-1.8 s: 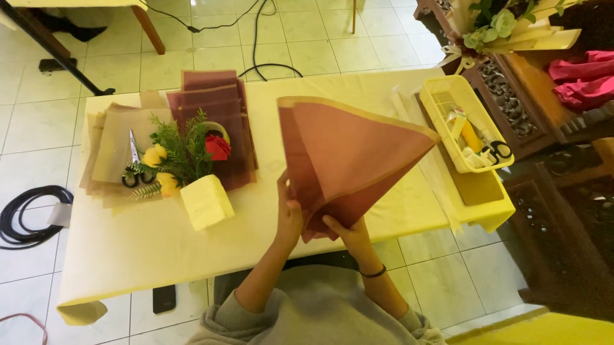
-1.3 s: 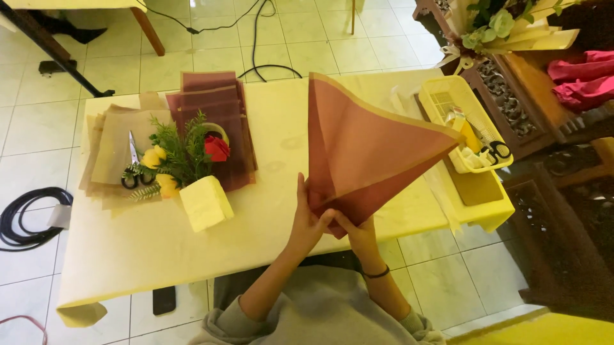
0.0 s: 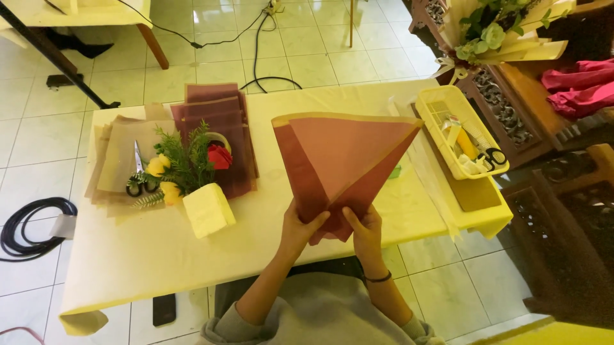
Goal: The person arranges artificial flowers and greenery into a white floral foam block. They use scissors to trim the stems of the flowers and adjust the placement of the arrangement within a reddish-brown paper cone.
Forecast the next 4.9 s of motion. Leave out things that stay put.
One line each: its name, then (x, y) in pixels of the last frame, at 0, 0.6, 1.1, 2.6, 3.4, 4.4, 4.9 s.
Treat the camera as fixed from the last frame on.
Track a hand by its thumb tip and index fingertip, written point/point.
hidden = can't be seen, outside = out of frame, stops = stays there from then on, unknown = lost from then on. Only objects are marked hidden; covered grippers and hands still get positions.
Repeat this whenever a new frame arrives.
reddish-brown paper cone: (340, 171) (336, 172) (329, 170) (285, 152) (326, 174) (324, 181) (324, 186)
left hand: (332, 213)/(316, 193) (331, 209)/(309, 188) (329, 206)/(305, 190) (303, 188)/(274, 171) (326, 205)/(301, 187) (194, 209)/(173, 220) (221, 209)/(201, 208)
right hand: (346, 208)/(350, 198) (344, 211)/(348, 200) (333, 213)/(346, 191) (313, 227)/(343, 187) (334, 208)/(346, 193) (333, 201)/(348, 191) (343, 206)/(355, 194)

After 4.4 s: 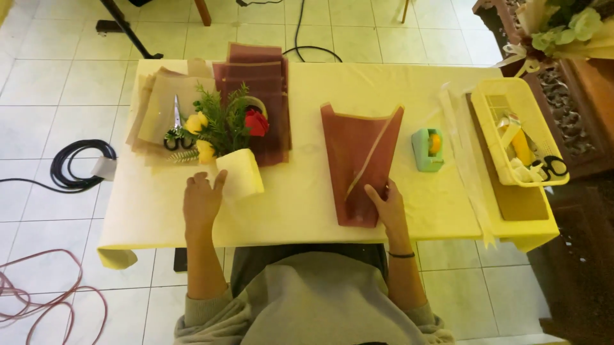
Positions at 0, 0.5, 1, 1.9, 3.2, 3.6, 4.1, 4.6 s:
reddish-brown paper cone: (360, 163) (359, 168) (359, 168) (344, 170) (357, 157) stops
white foam block with artificial flowers: (229, 144) (236, 144) (257, 128) (389, 150) (357, 167) stops
left hand: (226, 171)/(205, 178) (251, 175)/(231, 170) (277, 175)/(248, 154) (343, 207)/(335, 176) (335, 211)/(325, 183) (334, 207)/(323, 187) (341, 195)/(326, 195) (344, 199)/(330, 192)
right hand: (365, 184)/(381, 176) (375, 192)/(389, 182) (384, 186)/(394, 174) (384, 196)/(399, 173) (362, 196)/(373, 191) (360, 203)/(374, 191) (357, 200)/(388, 189) (354, 198)/(372, 190)

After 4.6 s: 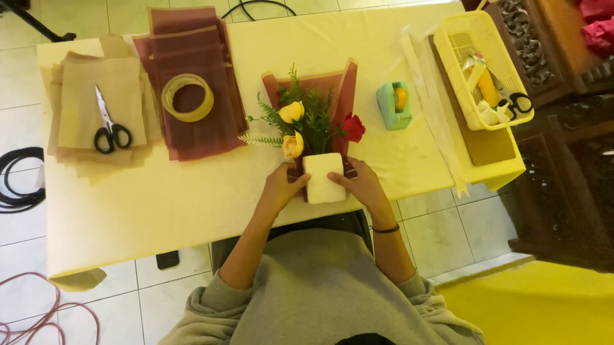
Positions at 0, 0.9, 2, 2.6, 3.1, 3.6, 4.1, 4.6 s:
reddish-brown paper cone: (317, 125) (317, 126) (318, 126) (316, 124) (318, 123) (331, 72) (353, 78) (344, 56)
white foam block with artificial flowers: (317, 145) (316, 144) (317, 143) (315, 142) (316, 143) (322, 117) (331, 140) (332, 120)
left hand: (313, 176)/(298, 169) (314, 172)/(296, 174) (313, 171)/(297, 168) (311, 174)/(297, 165) (311, 169)/(294, 166) (312, 165)/(304, 149) (310, 173)/(300, 151) (321, 168)/(311, 144)
right hand: (323, 174)/(341, 160) (332, 171)/(343, 172) (372, 176)/(367, 180) (336, 167)/(340, 163) (334, 172)/(337, 166) (337, 170)/(354, 144) (341, 169)/(363, 144) (351, 168)/(363, 156)

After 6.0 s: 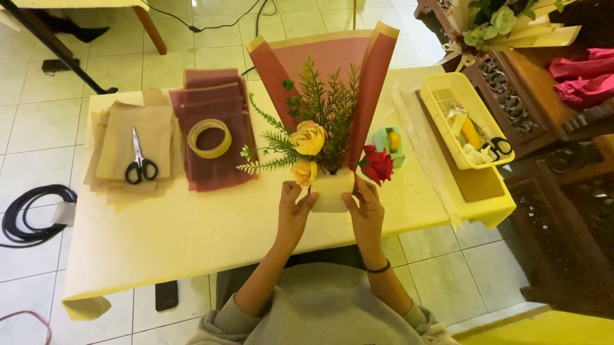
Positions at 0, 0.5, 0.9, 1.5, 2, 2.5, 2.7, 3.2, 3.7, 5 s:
reddish-brown paper cone: (326, 101) (329, 104) (328, 104) (334, 108) (310, 150) (315, 149) (311, 151) (315, 125) (332, 100) (343, 101)
white foam block with artificial flowers: (326, 149) (329, 153) (327, 151) (324, 153) (312, 169) (313, 170) (312, 169) (314, 158) (322, 148) (329, 156)
left hand: (313, 194)/(311, 194) (316, 196)/(314, 187) (313, 195)/(312, 191) (312, 195)/(305, 176) (310, 196)/(296, 186) (310, 195)/(286, 181) (309, 197)/(285, 184) (310, 196)/(301, 183) (312, 195)/(307, 180) (317, 198)/(313, 181)
right hand: (344, 196)/(358, 174) (345, 199)/(358, 180) (343, 199)/(354, 180) (337, 198)/(346, 183) (331, 192)/(341, 184) (327, 195)/(338, 186) (326, 191)/(337, 184) (332, 197)/(344, 181) (340, 197)/(355, 176) (345, 199)/(360, 180)

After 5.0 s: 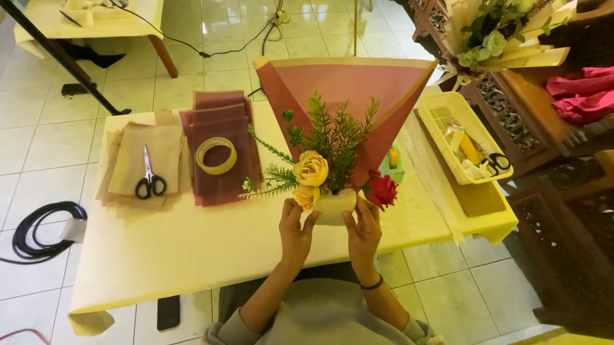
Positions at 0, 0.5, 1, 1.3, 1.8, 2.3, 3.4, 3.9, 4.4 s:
reddish-brown paper cone: (342, 120) (349, 125) (342, 120) (344, 120) (327, 124) (332, 126) (332, 127) (322, 141) (320, 142)
right hand: (345, 214)/(359, 195) (346, 218)/(361, 200) (344, 215)/(356, 198) (343, 215)/(357, 198) (343, 212)/(355, 193) (342, 212)/(353, 194) (341, 213)/(352, 195) (338, 211)/(347, 196) (336, 212)/(345, 196)

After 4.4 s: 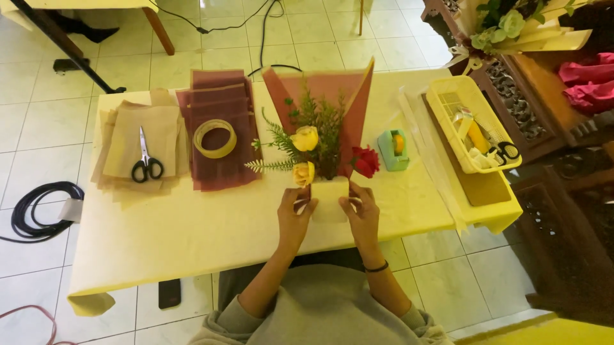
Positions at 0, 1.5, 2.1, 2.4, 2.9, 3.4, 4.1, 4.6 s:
reddish-brown paper cone: (323, 125) (321, 133) (330, 104) (339, 93) (345, 86) (346, 84) (352, 93) (355, 88)
white foam block with artificial flowers: (322, 158) (321, 158) (327, 147) (330, 146) (331, 150) (330, 154) (332, 162) (333, 155)
left hand: (317, 199)/(309, 191) (317, 197)/(307, 185) (319, 192)/(310, 184) (318, 191)/(314, 180) (319, 190)/(314, 173) (318, 191)/(313, 176) stops
right hand: (338, 198)/(348, 182) (337, 195)/(346, 181) (342, 193)/(354, 173) (345, 195)/(359, 173) (342, 195)/(357, 174) (347, 192)/(364, 171) (348, 198)/(364, 183) (350, 200)/(363, 187)

